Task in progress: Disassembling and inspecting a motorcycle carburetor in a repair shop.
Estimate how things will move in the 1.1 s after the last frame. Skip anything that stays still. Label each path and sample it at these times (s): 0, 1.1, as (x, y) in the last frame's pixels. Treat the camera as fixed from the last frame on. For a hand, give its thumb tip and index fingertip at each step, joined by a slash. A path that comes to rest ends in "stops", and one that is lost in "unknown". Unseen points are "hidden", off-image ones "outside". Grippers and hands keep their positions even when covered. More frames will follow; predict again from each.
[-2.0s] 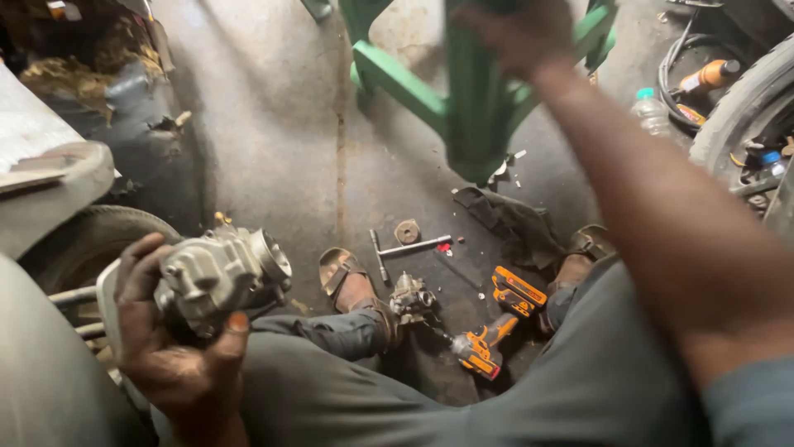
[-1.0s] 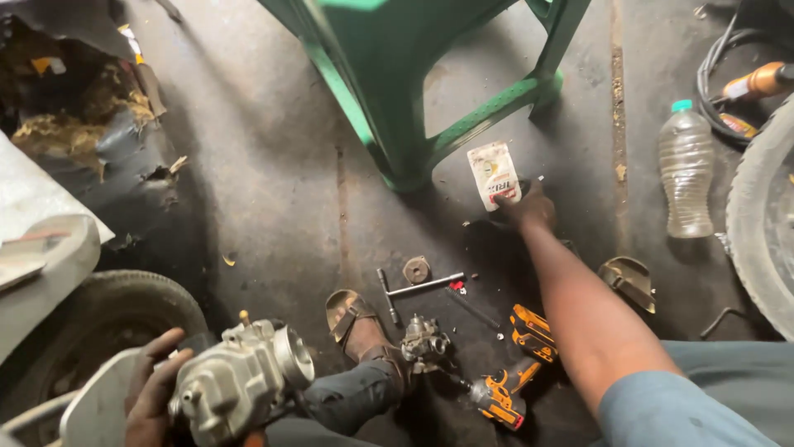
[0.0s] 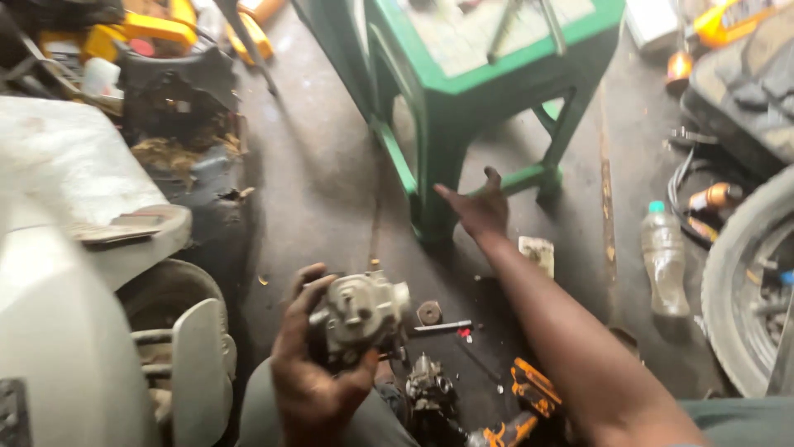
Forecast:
large silver carburetor: (360, 313) (240, 371)
left hand: (369, 351)/(332, 281) (256, 401)/(207, 340)
right hand: (435, 189)/(486, 165) (596, 232)/(585, 231)

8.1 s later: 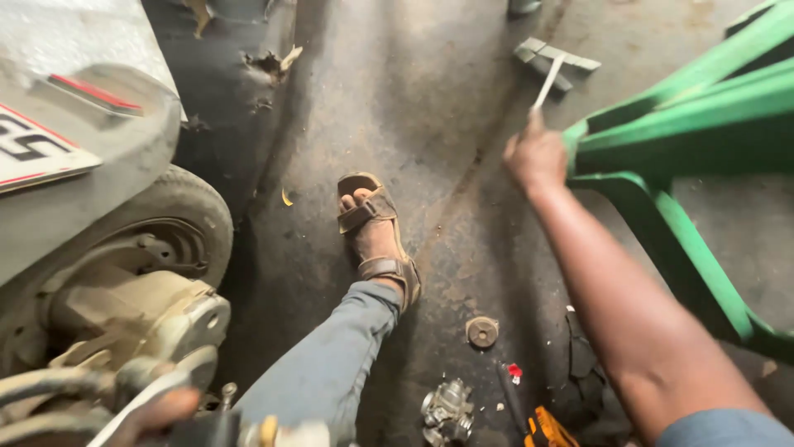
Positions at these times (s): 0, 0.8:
metal T-handle wrench: (550, 77) (543, 257)
right hand: (516, 137)/(536, 105) (543, 307)/(551, 303)

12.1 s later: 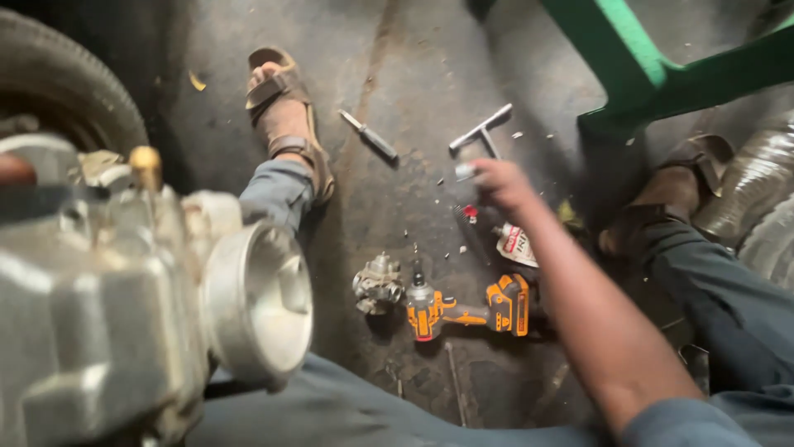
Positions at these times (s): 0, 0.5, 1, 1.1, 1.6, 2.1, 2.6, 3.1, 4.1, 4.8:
large silver carburetor: hidden hidden (176, 287) (206, 273) (315, 395) outside outside outside (526, 315) (559, 362)
round rusty metal disc: (466, 170) (491, 179) (474, 204) stops
small screw: hidden hidden hidden hidden hidden (674, 387) outside (770, 410) hidden hidden
right hand: (476, 183)/(466, 174) (483, 183)/(511, 176) (460, 203)/(460, 199) (466, 201)/(468, 195) (521, 182)/(516, 171) (710, 407)/(689, 371) outside (759, 410)/outside unknown

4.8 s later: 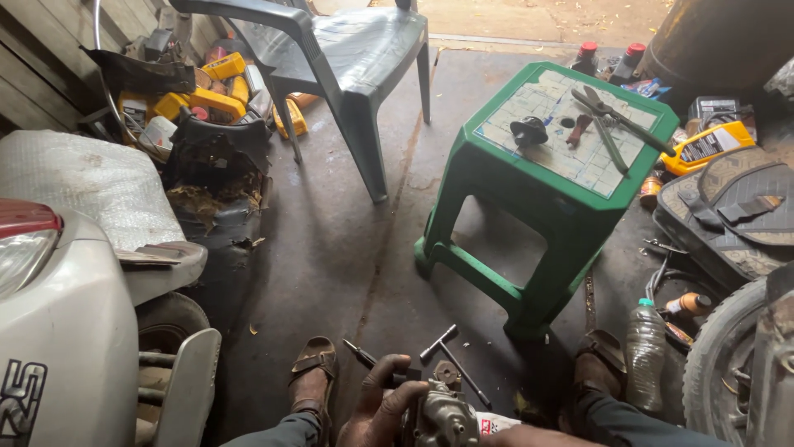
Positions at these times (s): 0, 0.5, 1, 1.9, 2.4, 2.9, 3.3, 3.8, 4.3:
large silver carburetor: (443, 418) (461, 432) outside (473, 438) (467, 429) (456, 419) stops
left hand: (432, 426)/(424, 385) (443, 445)/(433, 392) outside/(456, 410) (452, 445)/(449, 415) (449, 424)/(445, 402) (431, 417)/(433, 395) (428, 416)/(431, 391) (428, 417)/(431, 389) (443, 423)/(430, 382)

